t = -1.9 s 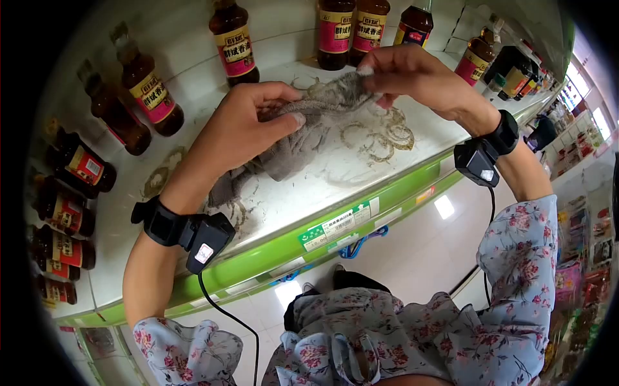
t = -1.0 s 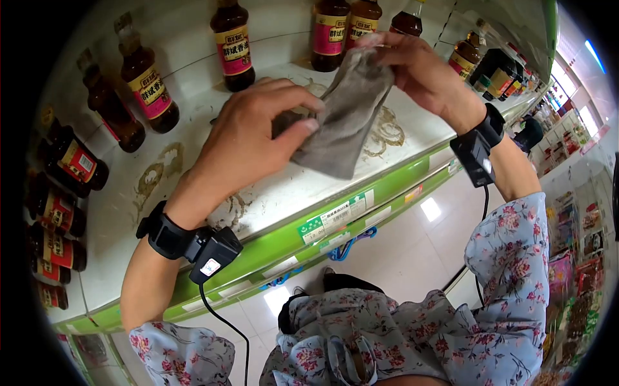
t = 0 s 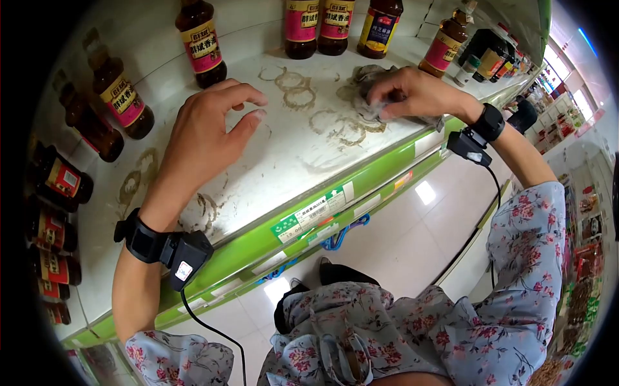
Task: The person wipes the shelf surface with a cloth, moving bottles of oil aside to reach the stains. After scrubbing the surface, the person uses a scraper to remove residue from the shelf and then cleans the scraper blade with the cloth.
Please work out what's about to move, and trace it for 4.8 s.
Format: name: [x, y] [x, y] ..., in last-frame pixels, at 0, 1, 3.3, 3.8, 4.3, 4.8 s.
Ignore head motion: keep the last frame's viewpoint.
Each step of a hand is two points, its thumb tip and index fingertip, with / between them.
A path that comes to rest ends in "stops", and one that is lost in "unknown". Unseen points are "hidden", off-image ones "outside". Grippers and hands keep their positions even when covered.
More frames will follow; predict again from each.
gray cleaning cloth: [375, 96] [387, 104] [90, 158] [93, 262] [216, 208] [208, 194]
left hand: [255, 116]/[257, 103] [251, 130]/[256, 118] unknown
right hand: [382, 116]/[370, 103] [383, 117]/[372, 104] [70, 88]/[62, 87] [287, 226]/[262, 218] [290, 217]/[275, 215] [279, 159]/[278, 160]

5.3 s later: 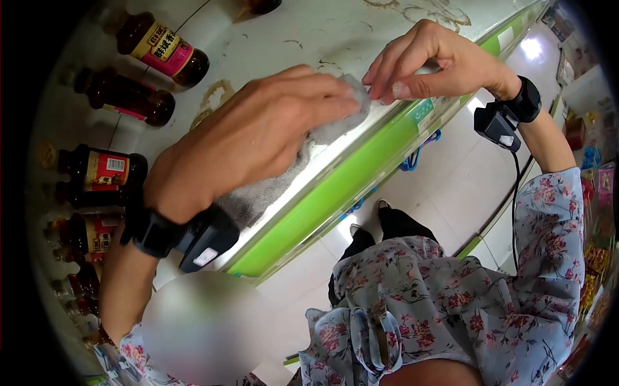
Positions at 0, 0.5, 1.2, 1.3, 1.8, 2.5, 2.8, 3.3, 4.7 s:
gray cleaning cloth: [285, 174] [251, 186] [311, 136] [293, 155] [267, 206] [253, 196] [259, 184] [259, 166] [250, 149]
left hand: [288, 124]/[353, 114] [252, 146]/[290, 108] [287, 166]/[301, 155] [274, 177]/[310, 162] [286, 159]/[328, 148] [258, 157]/[287, 144] [282, 125]/[319, 107] [278, 172]/[303, 118] [252, 173]/[280, 163]
right hand: [399, 100]/[392, 100] [403, 105]/[394, 103] [409, 112]/[404, 110] [409, 110]/[404, 109] [405, 107]/[401, 110] [401, 102]/[395, 105] [400, 101]/[394, 104] [407, 102]/[401, 105] [405, 116]/[399, 117]

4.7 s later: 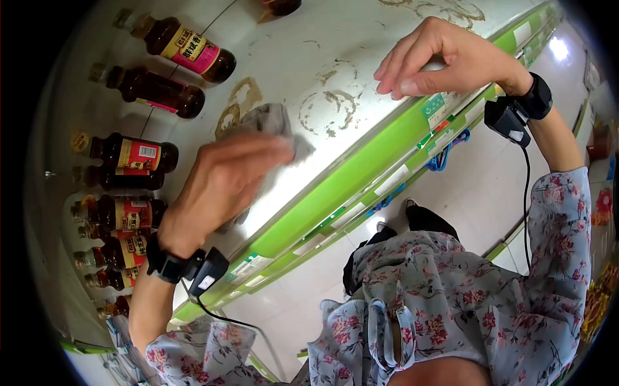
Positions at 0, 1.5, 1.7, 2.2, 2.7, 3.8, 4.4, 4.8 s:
gray cleaning cloth: [266, 130] [254, 181] [266, 122] [253, 188] [256, 179] [255, 184] [247, 201] [254, 192]
left hand: [268, 153]/[293, 143] [275, 124]/[305, 111] [265, 149]/[293, 137] [273, 132]/[297, 119] [272, 123]/[309, 104] [284, 117]/[313, 102] [269, 147]/[300, 132] [272, 132]/[296, 120]

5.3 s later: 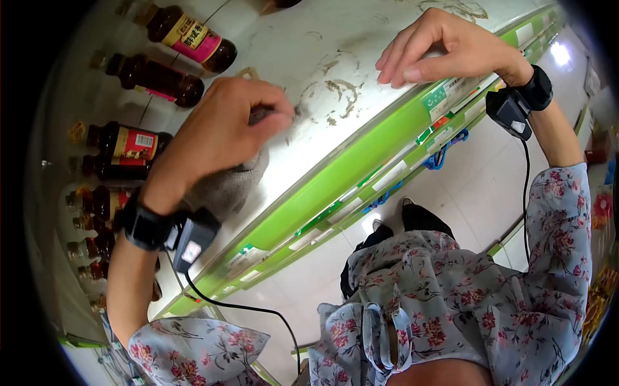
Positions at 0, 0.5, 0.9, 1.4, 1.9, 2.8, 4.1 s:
gray cleaning cloth: [237, 181] [237, 155] [237, 157] [239, 153] [240, 161] [248, 161] [242, 178]
left hand: [281, 117]/[282, 112] [283, 104]/[279, 99] [291, 96]/[284, 92] [288, 89]/[282, 86] [295, 91]/[292, 91] [298, 95]/[299, 92] [289, 106]/[290, 102]

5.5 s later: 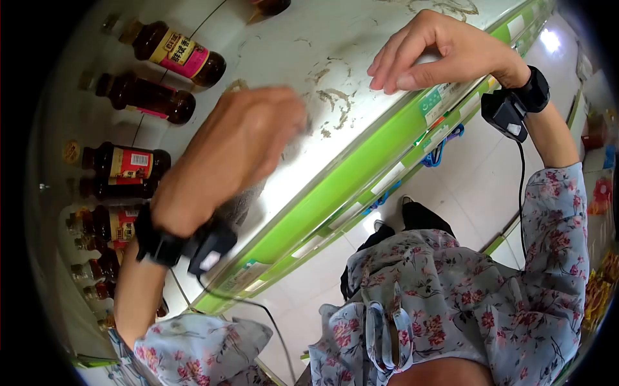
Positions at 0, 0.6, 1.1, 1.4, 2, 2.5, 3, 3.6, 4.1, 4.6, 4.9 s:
gray cleaning cloth: [244, 198] [245, 178] [249, 185] [246, 174] [228, 141] [225, 224] [221, 199] [227, 191] [225, 183] [225, 195] [226, 195]
left hand: [286, 121]/[289, 119] [291, 98]/[293, 95] [288, 109]/[295, 106] [292, 96]/[294, 91] [246, 175]/[264, 160] [249, 176]/[275, 165] [239, 164]/[253, 152] [245, 161]/[257, 150] [238, 146]/[250, 131] [251, 172]/[261, 157] [252, 177]/[263, 162]
right hand: [407, 89]/[394, 89] [412, 91]/[392, 88] [411, 91]/[394, 89] [412, 92]/[394, 89] [379, 125]/[358, 114] [311, 163]/[294, 156] [292, 156]/[287, 148] [290, 162]/[297, 152] [298, 154]/[295, 149] [301, 158]/[296, 153] [303, 157]/[298, 154]

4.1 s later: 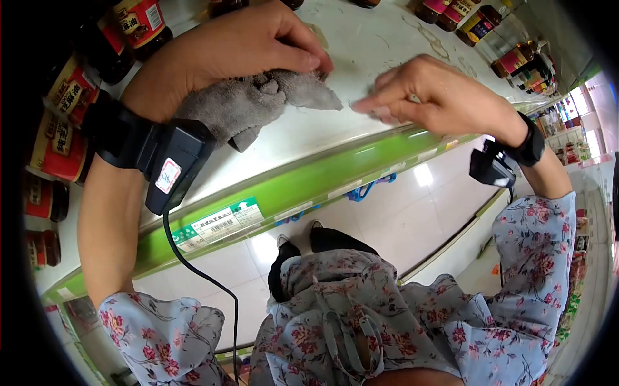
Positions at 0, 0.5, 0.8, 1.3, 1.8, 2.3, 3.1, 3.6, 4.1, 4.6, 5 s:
gray cleaning cloth: [247, 101] [247, 112] [248, 114] [249, 116] [254, 118] [250, 116] [256, 119] [259, 118] [258, 118] [263, 120] [259, 125]
left hand: [310, 70]/[321, 67] [311, 102]/[323, 96] [306, 108]/[322, 102] [312, 107]/[323, 101] [316, 109]/[331, 105] [312, 108]/[328, 105] [320, 109]/[334, 105] [322, 111]/[338, 106] [322, 109]/[338, 105] [327, 112]/[345, 107] [325, 114]/[343, 108]
right hand: [379, 113]/[364, 108] [380, 118]/[365, 113] [384, 118]/[368, 114] [388, 115]/[372, 110] [385, 111]/[370, 107] [392, 115]/[381, 110] [398, 116]/[383, 110] [397, 115]/[381, 110] [398, 115]/[381, 111] [396, 72]/[373, 70] [397, 79]/[378, 77]

